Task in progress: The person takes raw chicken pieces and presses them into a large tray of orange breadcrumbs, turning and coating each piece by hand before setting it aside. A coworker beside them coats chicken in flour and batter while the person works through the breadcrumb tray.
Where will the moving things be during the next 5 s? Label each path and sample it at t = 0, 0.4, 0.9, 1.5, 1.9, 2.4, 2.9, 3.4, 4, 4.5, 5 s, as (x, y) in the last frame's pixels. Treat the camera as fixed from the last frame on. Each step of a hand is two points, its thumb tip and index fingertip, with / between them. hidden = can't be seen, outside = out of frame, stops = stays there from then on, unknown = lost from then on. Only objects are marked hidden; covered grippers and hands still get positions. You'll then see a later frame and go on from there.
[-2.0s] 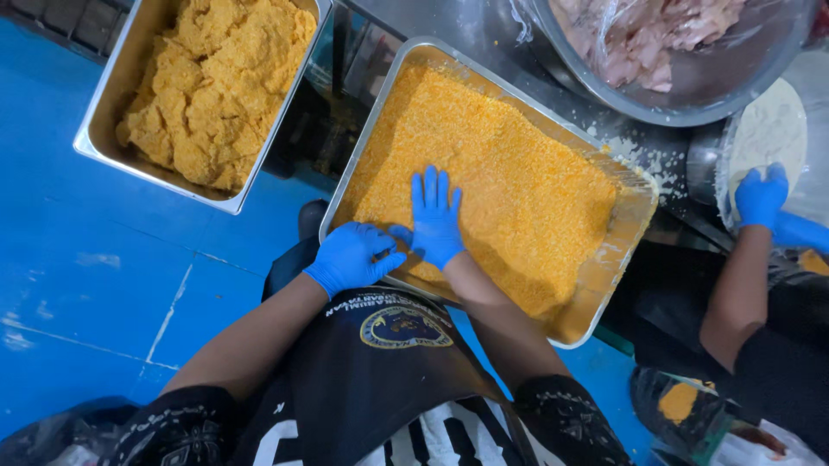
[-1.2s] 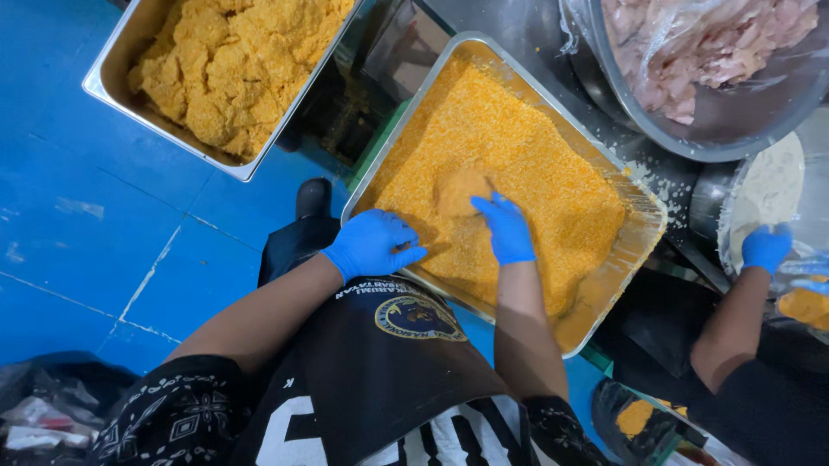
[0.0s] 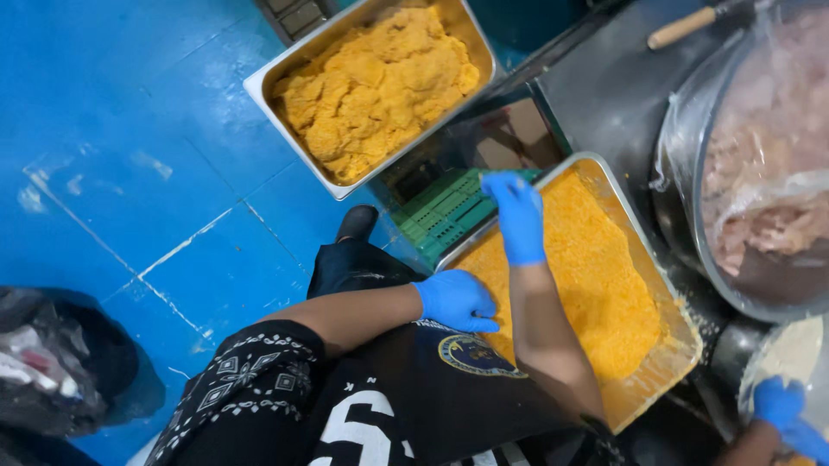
breaded chicken piece: hidden hidden hidden (560, 237) (570, 278) (540, 298) (543, 299) (546, 283) (537, 295) (545, 301) (568, 323)
left hand: (495, 330)/(475, 318) (478, 329)/(470, 321) (468, 314)/(461, 306) (466, 314)/(457, 306) (463, 316)/(459, 310) stops
right hand: (492, 182)/(487, 184) (610, 303)/(585, 287) (602, 239)/(581, 224) (568, 232)/(563, 224) (577, 291)/(577, 285) (531, 337)/(564, 323) (557, 320)/(557, 310) (534, 261)/(577, 260) (554, 327)/(569, 322) (536, 301)/(563, 292) (594, 330)/(597, 318)

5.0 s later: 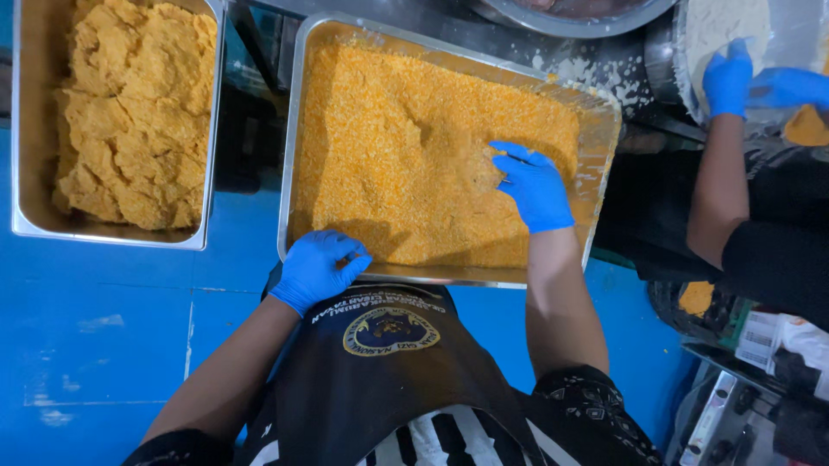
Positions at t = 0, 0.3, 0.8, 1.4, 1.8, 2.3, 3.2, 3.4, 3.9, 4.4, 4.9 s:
breaded chicken piece: (482, 171) (454, 195) (462, 223) (432, 200) (410, 203) (472, 190) (550, 164) (487, 128) (102, 151) hidden hidden
left hand: (367, 260)/(359, 256) (366, 260)/(358, 257) (365, 261)/(357, 256) (368, 257)/(358, 256) (367, 260)/(359, 254) (371, 260)/(360, 256) (386, 265)/(372, 263) (388, 258)/(373, 258) (391, 250)/(377, 250) (381, 263)/(373, 263) (375, 256)/(365, 252)
right hand: (498, 161)/(495, 146) (498, 193)/(491, 175) (479, 231)/(482, 210) (400, 194)/(444, 158) (360, 224)/(392, 169) (460, 190)/(471, 180) (527, 178)/(543, 152) (454, 132)/(448, 107) (128, 125)/(134, 102) (500, 129)/(494, 138) (407, 85)/(368, 88)

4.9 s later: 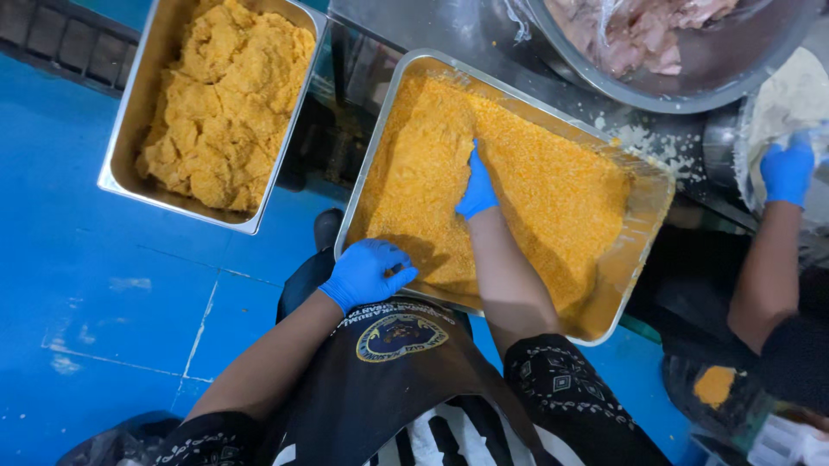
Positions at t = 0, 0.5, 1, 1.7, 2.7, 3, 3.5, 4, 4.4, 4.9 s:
small breadcrumb clumps: hidden hidden hidden (509, 241) (496, 260) (487, 258) (460, 217) (393, 173) (437, 188) (423, 122)
right hand: (472, 129)/(436, 125) (494, 174)/(477, 166) (469, 260)/(502, 233) (528, 228)/(532, 211) (477, 261)/(482, 257) (473, 257)/(476, 254) (460, 196)/(450, 211) (385, 180)/(390, 170) (443, 177)/(433, 171) (408, 129)/(415, 111)

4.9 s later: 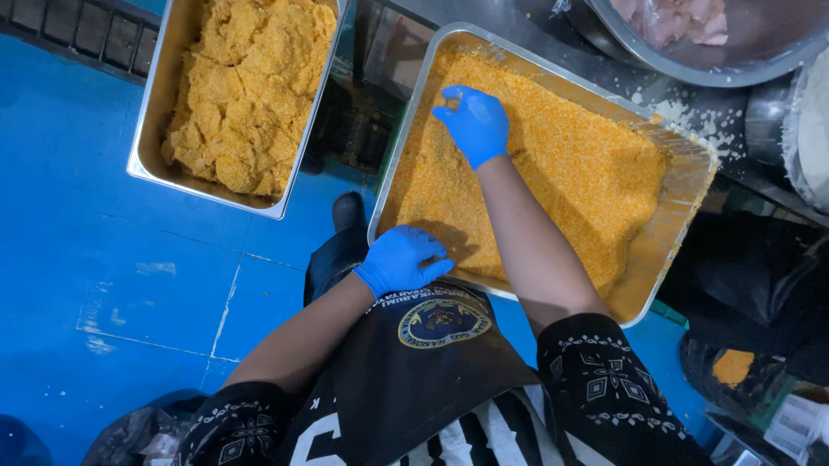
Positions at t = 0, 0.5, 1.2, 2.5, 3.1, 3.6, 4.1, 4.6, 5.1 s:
small breadcrumb clumps: (451, 104) (482, 143) (472, 152) (459, 164) (452, 155) (435, 162) (410, 158) (500, 232) (547, 357)
left hand: (449, 266)/(440, 259) (451, 267)/(440, 260) (449, 267)/(437, 263) (449, 268)/(435, 265) (446, 268)/(437, 265) (435, 283)/(432, 274) (430, 295)/(422, 285) (414, 299)/(413, 294) (485, 304)/(480, 312)
right hand: (435, 111)/(442, 92) (492, 121)/(477, 120) (454, 155)/(460, 153) (452, 141)/(448, 157) (434, 153)/(434, 153) (418, 175)/(416, 155) (405, 172)/(405, 156) (517, 226)/(512, 217) (567, 362)/(560, 352)

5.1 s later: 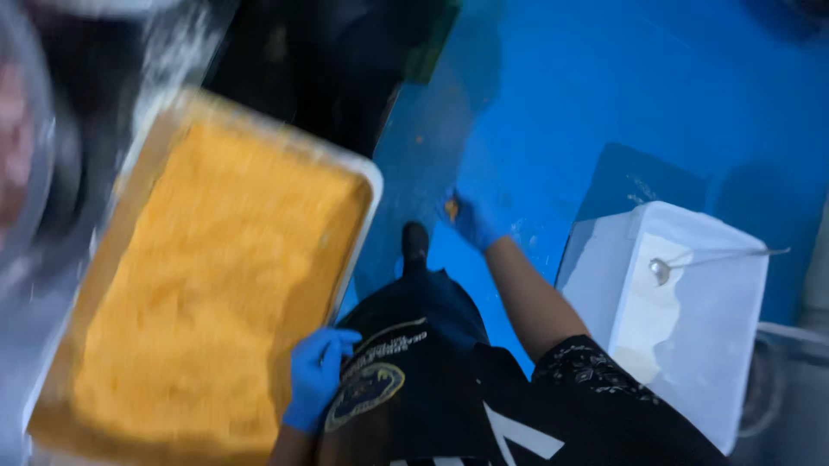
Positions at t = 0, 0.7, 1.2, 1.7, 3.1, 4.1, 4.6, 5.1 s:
breaded chicken piece: hidden hidden hidden hidden (221, 293) (184, 290) (141, 267) (184, 353)
left hand: (340, 339)/(352, 340) (366, 253)/(377, 251) (265, 359)/(260, 350) (261, 403)/(260, 399) (277, 391)/(278, 398) (277, 384)/(279, 393) (257, 399)/(262, 402) (251, 407)/(259, 408)
right hand: (459, 185)/(450, 188) outside (317, 215)/(301, 213) (167, 305)/(126, 291) (223, 291)/(216, 277) (190, 318)/(177, 296) (151, 272)/(145, 262) (242, 327)/(191, 312)

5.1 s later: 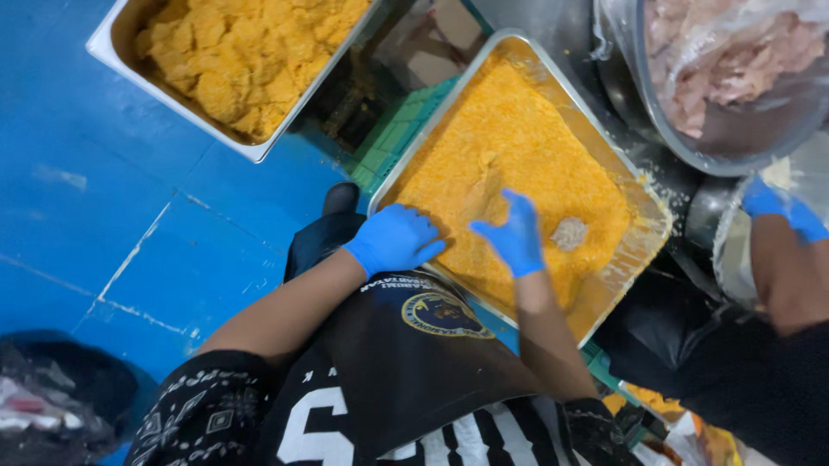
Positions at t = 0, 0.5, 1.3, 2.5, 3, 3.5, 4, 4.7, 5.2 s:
breaded chicken piece: (484, 192) (484, 192) (497, 173) (488, 203) (475, 189) (488, 177) (545, 189) hidden hidden
right hand: (473, 222)/(502, 189) (484, 199)/(514, 176) (477, 165)/(514, 140) (488, 215)/(485, 202) (431, 191)/(466, 148) (478, 177)/(484, 165) (548, 192)/(541, 178) (546, 130)/(526, 133) (551, 78)/(514, 73)

